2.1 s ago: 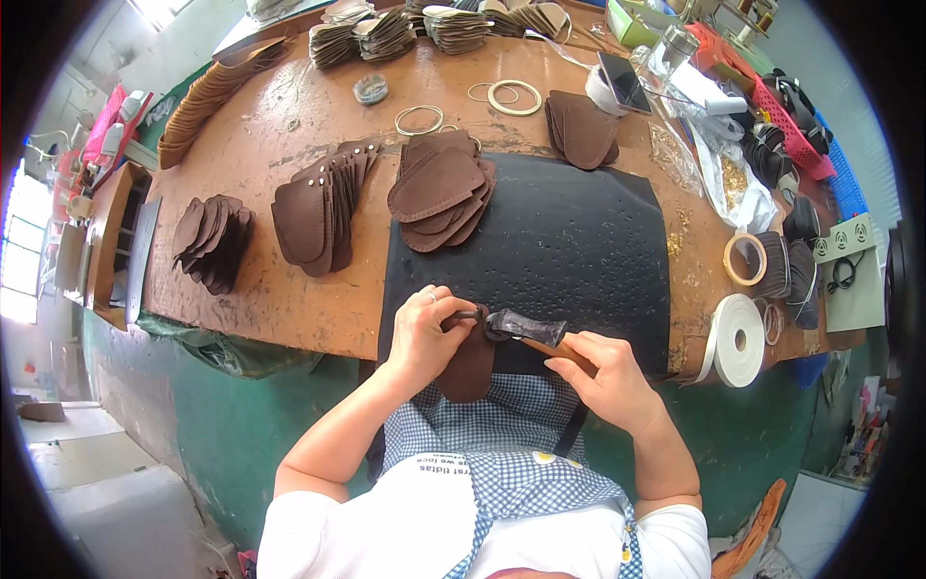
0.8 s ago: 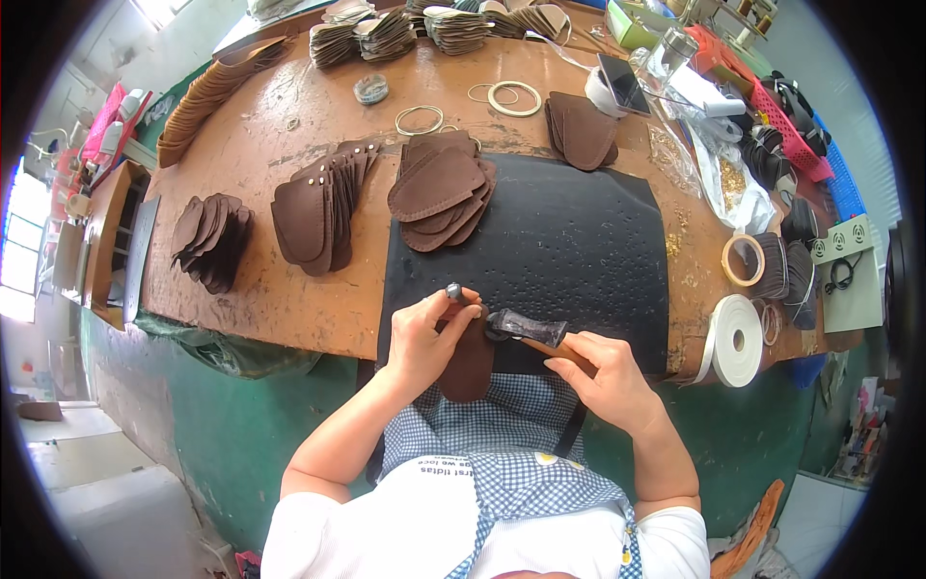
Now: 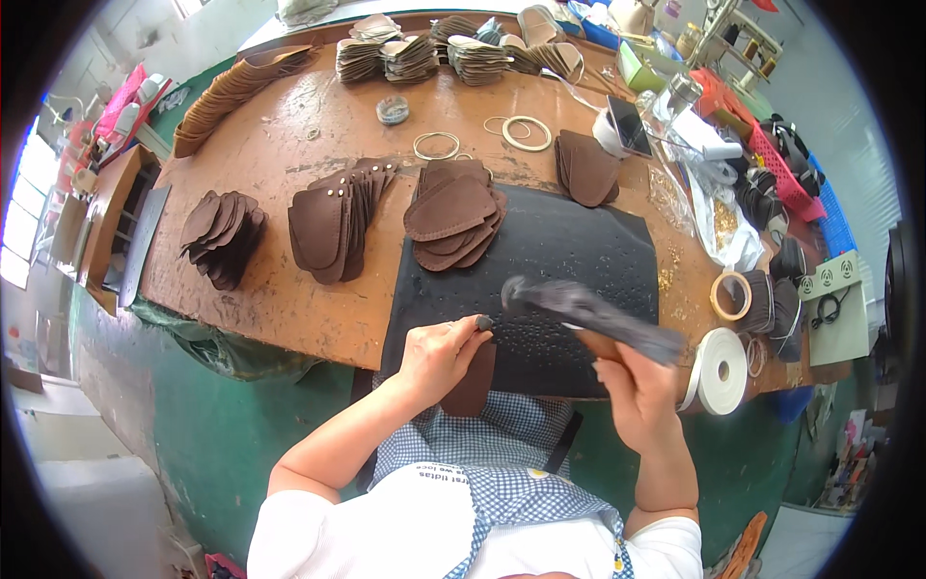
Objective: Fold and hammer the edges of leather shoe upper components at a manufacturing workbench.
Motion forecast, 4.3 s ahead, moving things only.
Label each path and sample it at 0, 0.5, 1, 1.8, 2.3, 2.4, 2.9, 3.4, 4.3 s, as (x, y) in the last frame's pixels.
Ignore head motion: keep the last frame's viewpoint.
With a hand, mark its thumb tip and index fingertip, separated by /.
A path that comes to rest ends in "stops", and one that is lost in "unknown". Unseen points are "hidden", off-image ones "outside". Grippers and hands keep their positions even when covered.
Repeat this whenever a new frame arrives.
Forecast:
hammer with wooden handle: (600, 336) (705, 365) (608, 311) (621, 324) stops
small metal rivet punch: (482, 323) (496, 324) (422, 293) (435, 319) (403, 316) (337, 266) (350, 262) (382, 249) (388, 198)
brown leather upper piece: (470, 379) (474, 380) (463, 364) (462, 368) (441, 349) (379, 290) (313, 234) stops
left hand: (480, 333)/(479, 323) (491, 335)/(488, 325) (433, 302)/(445, 296) (451, 337)/(437, 313) (428, 319)/(418, 312) (359, 267)/(354, 267) (356, 260)/(349, 254) (363, 232)/(383, 235) (408, 204)/(399, 199)
right hand: (591, 363)/(586, 326) (687, 393)/(654, 404) (615, 326)/(622, 297) (492, 372)/(486, 344) (526, 357)/(519, 339) (525, 356)/(518, 340) (523, 354)/(513, 342) (518, 357)/(511, 342) (620, 328)/(619, 319)

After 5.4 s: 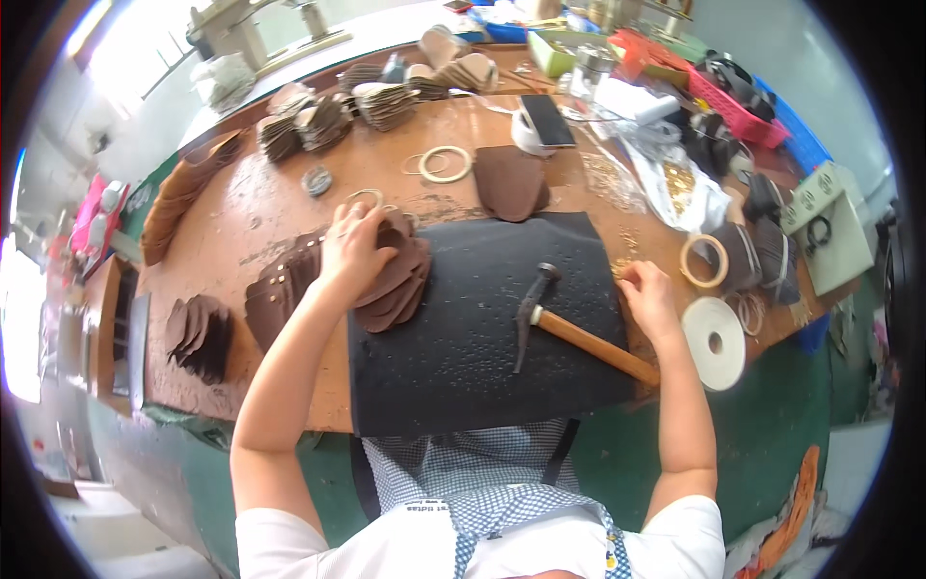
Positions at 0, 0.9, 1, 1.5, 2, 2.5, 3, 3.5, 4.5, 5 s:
small metal rivet punch: hidden (336, 364) (356, 373) (386, 375) (402, 360) (413, 364) (414, 364) (418, 368) (420, 378) (417, 377)
brown leather upper piece: (385, 258) (386, 397) (403, 400) (431, 399) (433, 395) (437, 404) (440, 404) (441, 409) (446, 424) (442, 422)
small gold rivet: hidden hidden hidden hidden (574, 320) (453, 375) (458, 372) (444, 373) (451, 389) (452, 387)
left hand: (388, 250)/(379, 219) (363, 367)/(367, 356) (382, 377)/(387, 366) (418, 381)/(417, 368) (432, 369)/(429, 360) (432, 372)/(435, 365) (436, 372)/(438, 366) (436, 376)/(440, 368) (443, 391)/(446, 387) (441, 386)/(443, 380)
right hand: (624, 281)/(627, 278) (625, 273)/(625, 270) (621, 277)/(620, 272) (630, 272)/(630, 271) (583, 314)/(574, 305) (460, 371)/(450, 364) (464, 371)/(461, 364) (452, 374)/(449, 367) (457, 393)/(457, 384) (458, 391)/(454, 376)

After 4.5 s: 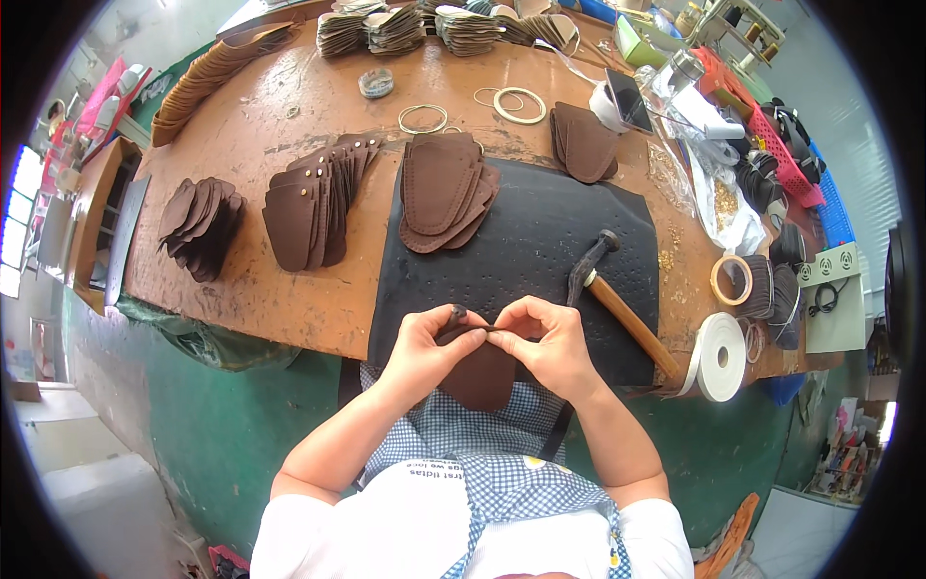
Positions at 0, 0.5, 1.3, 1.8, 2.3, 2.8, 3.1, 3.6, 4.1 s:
right hand: (493, 338)/(496, 329) (497, 336)/(494, 319) (506, 355)/(498, 347) (502, 348)/(502, 338) (500, 345)/(507, 319) (499, 341)/(510, 305) (495, 339)/(508, 302) (499, 334)/(514, 296) (497, 335)/(511, 304)

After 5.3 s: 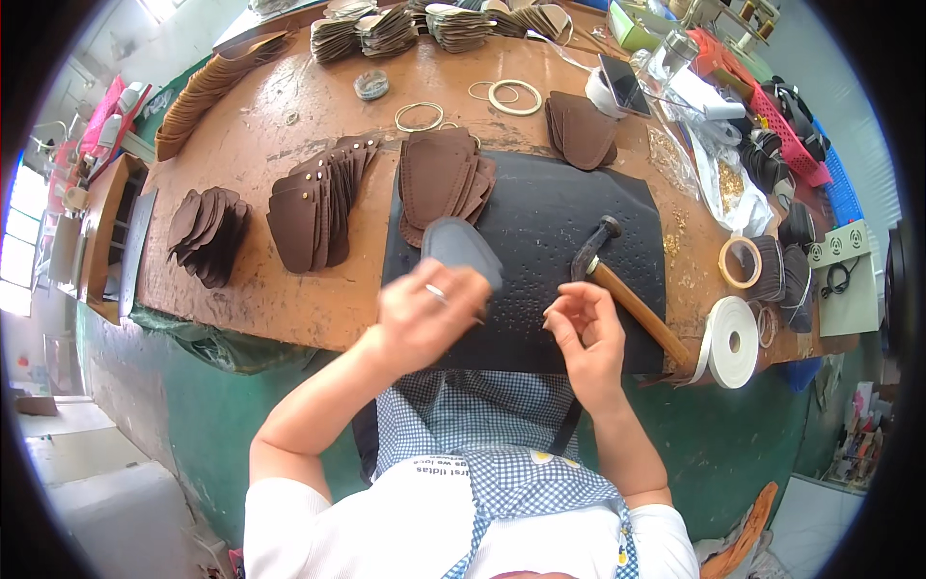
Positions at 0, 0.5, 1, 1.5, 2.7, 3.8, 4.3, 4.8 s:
small metal rivet punch: hidden hidden hidden hidden hidden (439, 419) (445, 290) (431, 281)
brown leather upper piece: (462, 256) (467, 287) (456, 289) (461, 294) (469, 293) (469, 345) (479, 330) (479, 315)
small gold rivet: hidden hidden hidden hidden hidden (490, 384) (491, 293) (492, 274)
left hand: (463, 306)/(478, 289) (478, 339)/(496, 322) (464, 343)/(486, 321) (454, 359)/(486, 329) (466, 366)/(490, 334) (438, 394)/(460, 378) (459, 293)/(457, 289) (449, 278)/(443, 259)
right hand: (550, 318)/(561, 289) (550, 302)/(552, 292) (689, 222)/(691, 220) (693, 212)/(694, 214) (502, 324)/(501, 319) (550, 327)/(538, 319) (577, 312)/(568, 306) (587, 305)/(576, 297)

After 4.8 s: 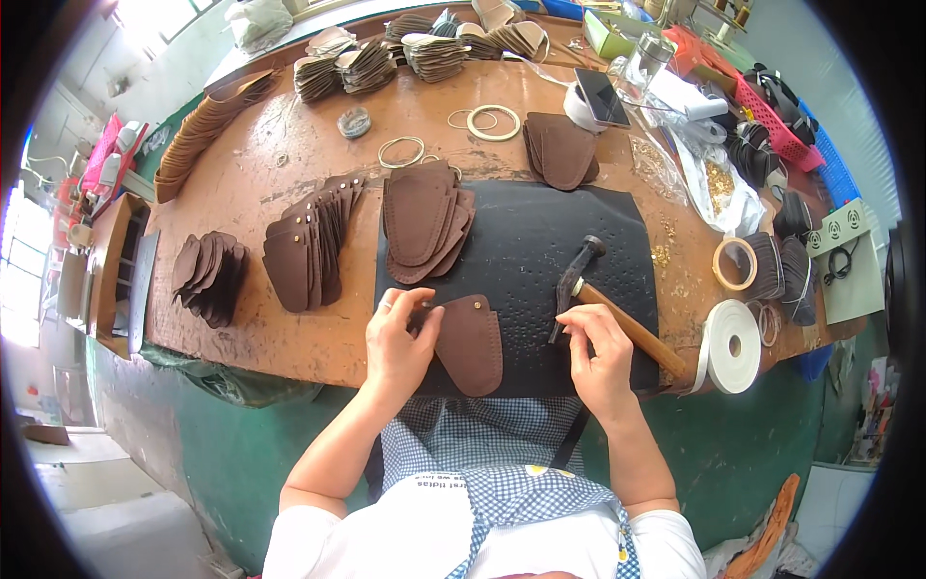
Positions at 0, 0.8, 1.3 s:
small metal rivet punch: (420, 314) (309, 115) (343, 109)
left hand: (436, 311)/(429, 292) (324, 107)/(326, 110) (351, 113)/(343, 111)
right hand: (574, 326)/(562, 319) (571, 347)/(567, 336) (570, 354)/(568, 342)

